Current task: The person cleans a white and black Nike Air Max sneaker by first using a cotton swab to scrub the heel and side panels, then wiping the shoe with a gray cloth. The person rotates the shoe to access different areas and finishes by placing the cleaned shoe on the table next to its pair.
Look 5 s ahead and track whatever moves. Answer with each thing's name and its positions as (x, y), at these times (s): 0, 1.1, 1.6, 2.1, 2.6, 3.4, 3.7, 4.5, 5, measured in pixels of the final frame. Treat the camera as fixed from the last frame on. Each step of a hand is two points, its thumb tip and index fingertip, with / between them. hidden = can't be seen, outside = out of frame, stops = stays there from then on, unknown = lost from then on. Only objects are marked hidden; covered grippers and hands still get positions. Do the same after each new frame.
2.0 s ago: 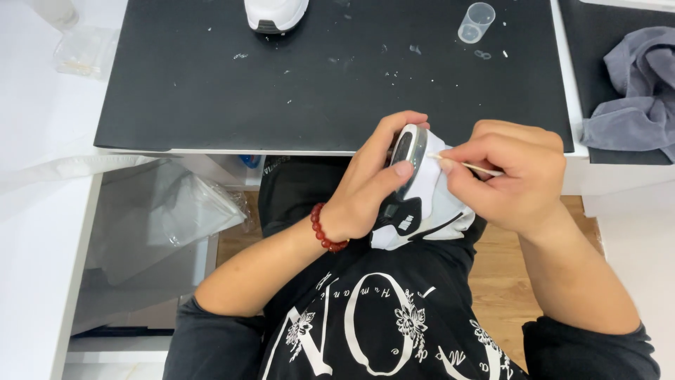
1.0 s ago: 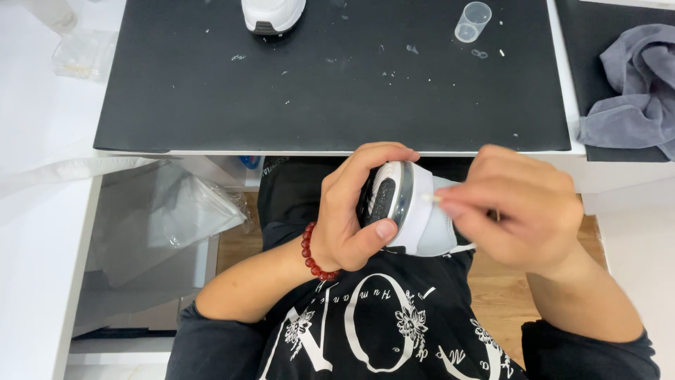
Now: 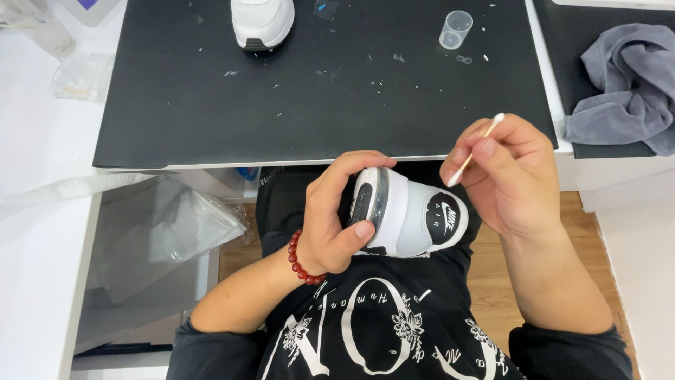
white and black Nike sneaker: (406, 214) (408, 235) (404, 233) (411, 215) (407, 205) (400, 202) stops
wooden cotton swab: (476, 150) (441, 207) (431, 218) (434, 212) (428, 202) (403, 216) (408, 214) stops
left hand: (370, 225)/(382, 160) (369, 253)/(392, 177) (370, 250)/(387, 176) (384, 215)/(395, 149) (387, 175)/(398, 133) (383, 171)/(389, 132) (382, 171)/(389, 132) (372, 175)/(384, 125) (369, 173)/(383, 129)
right hand: (481, 144)/(473, 148) (440, 207)/(437, 196) (438, 229)/(430, 217) (451, 216)/(442, 204) (446, 205)/(433, 196) (426, 224)/(414, 208) (432, 218)/(419, 202) (433, 207)/(422, 193) (435, 202)/(424, 193)

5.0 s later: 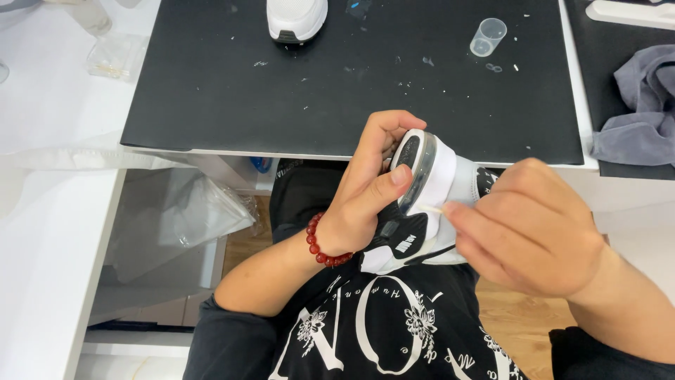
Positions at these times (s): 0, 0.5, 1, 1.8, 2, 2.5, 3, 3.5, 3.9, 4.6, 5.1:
white and black Nike sneaker: (430, 205) (426, 205) (425, 203) (438, 220) (439, 227) (440, 252) (451, 279) (431, 302) (419, 306) (396, 283) (391, 279)
wooden cotton swab: (441, 211) (444, 206) (430, 216) (456, 222) (444, 247) (465, 244) (493, 241) (480, 258) (459, 274) (438, 276) (433, 274)
left hand: (404, 172)/(415, 129) (388, 174)/(413, 125) (399, 179)/(410, 129) (405, 217)/(419, 154) (407, 228)/(426, 159) (392, 250)/(426, 184) (373, 272)/(428, 207) (340, 279)/(421, 232) (331, 273)/(415, 230) (298, 238)/(388, 203) (299, 233)/(385, 198)
right hand: (466, 206)/(458, 195) (459, 213)/(451, 203) (446, 221)/(440, 211) (470, 236)/(470, 221) (462, 263)/(459, 242) (478, 245)/(479, 233) (490, 240)/(485, 226) (478, 257)/(484, 246) (457, 266)/(465, 261) (442, 266)/(449, 262) (440, 264)/(444, 260)

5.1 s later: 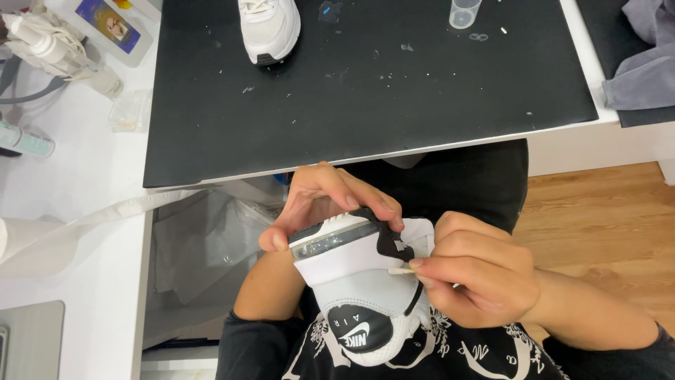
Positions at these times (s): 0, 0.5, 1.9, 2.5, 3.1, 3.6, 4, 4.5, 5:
white and black Nike sneaker: (363, 281) (362, 279) (358, 283) (363, 285) (356, 281) (352, 280) (357, 279) (360, 214) (353, 238)
wooden cotton swab: (416, 271) (420, 262) (402, 270) (414, 270) (422, 263) (410, 267) (410, 266) (438, 179) (398, 213)
left hand: (275, 247)/(347, 205) (284, 246)/(355, 204) (273, 245)/(346, 208) (277, 246)/(352, 210) (272, 245)/(345, 206) (267, 243)/(339, 206) (271, 241)/(346, 206) (276, 97)/(342, 75) (304, 126)/(377, 138)
right hand: (425, 260)/(420, 257) (423, 253)/(423, 246) (411, 267)/(406, 259) (414, 263)/(416, 258) (418, 257)/(419, 252) (409, 264)/(412, 259) (411, 259)/(412, 255) (448, 175)/(455, 165) (404, 203)/(404, 192)

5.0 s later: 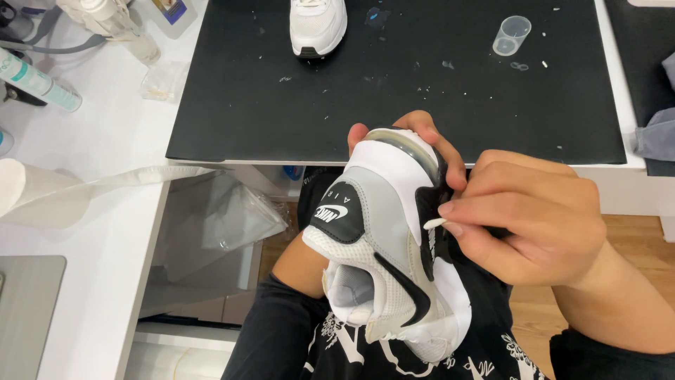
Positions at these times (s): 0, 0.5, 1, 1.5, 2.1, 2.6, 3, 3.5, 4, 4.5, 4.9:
white and black Nike sneaker: (387, 241) (391, 243) (393, 245) (394, 242) (391, 240) (392, 238) (395, 240) (394, 241) (401, 244) (404, 248) (406, 240)
wooden cotton swab: (443, 221) (436, 229) (441, 242) (439, 222) (435, 216) (439, 228) (439, 212) (440, 220) (442, 185) (448, 191) (456, 187)
left hand: (351, 124)/(426, 144) (358, 123)/(432, 147) (359, 126)/(433, 152) (361, 123)/(431, 148) (363, 120)/(432, 138) (361, 119)/(430, 137) (363, 118)/(434, 135) (357, 119)/(432, 137) (359, 122)/(436, 142) (367, 131)/(439, 153) (365, 115)/(444, 131)
right hand: (448, 212)/(454, 200) (453, 220)/(446, 214) (450, 232)/(449, 225) (449, 217)/(448, 213) (445, 215)/(445, 208) (448, 234)/(444, 226) (447, 209)/(449, 205) (452, 224)/(451, 222) (451, 188)/(453, 180) (457, 183)/(460, 173) (456, 191)/(460, 183)

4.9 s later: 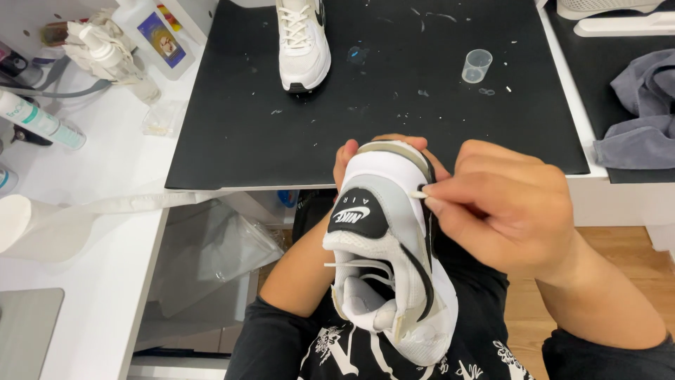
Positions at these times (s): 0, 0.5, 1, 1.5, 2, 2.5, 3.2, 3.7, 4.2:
white and black Nike sneaker: (390, 249) (408, 253) (402, 252) (396, 249) (400, 247) (402, 252) (396, 264) (398, 262) (403, 265)
wooden cotton swab: (426, 195) (467, 231) (416, 292) (414, 275) (420, 283) (423, 300) (409, 284) (437, 285) (423, 301)
left hand: (348, 138)/(417, 149) (365, 285)/(377, 209) (397, 332)/(371, 264) (405, 343)/(379, 283) (413, 352)/(392, 297) (413, 360)/(395, 307) (409, 357)/(383, 299) (412, 360)/(387, 301) (412, 364)/(393, 310)
right hand: (426, 199)/(428, 191) (459, 228)/(465, 217) (427, 297)/(424, 280) (432, 284)/(424, 267) (436, 295)/(428, 280) (437, 306)/(426, 285) (418, 288)/(411, 277) (428, 291)/(426, 285) (428, 304)/(425, 297)

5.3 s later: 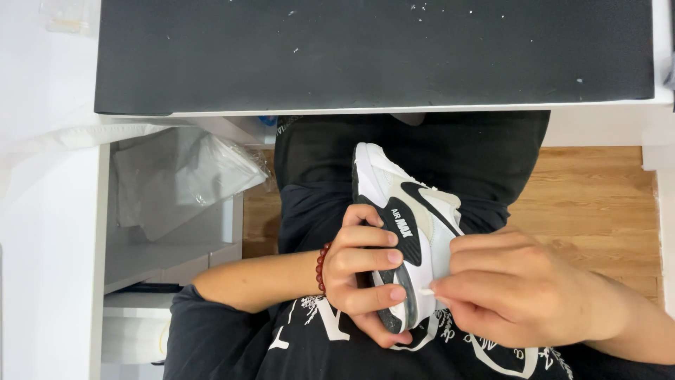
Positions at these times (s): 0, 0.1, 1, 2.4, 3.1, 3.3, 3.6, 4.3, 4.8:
wooden cotton swab: (431, 292) (429, 275) (425, 287) (474, 241) (473, 269) (479, 269) (475, 268) (471, 291) (467, 279)
left hand: (410, 339)/(398, 292) (410, 337)/(398, 287) (407, 314)/(387, 248) (426, 309)/(382, 251) (423, 325)/(403, 266) (423, 325)/(403, 267) (421, 326)/(404, 269) (420, 331)/(397, 279) (418, 326)/(395, 277)
right hand: (443, 296)/(440, 293) (438, 281)/(436, 277) (438, 292)/(432, 283) (470, 238)/(470, 225) (455, 271)/(458, 261) (445, 274)/(450, 261) (442, 264)/(448, 256) (434, 279)/(440, 270) (435, 273)/(438, 266)

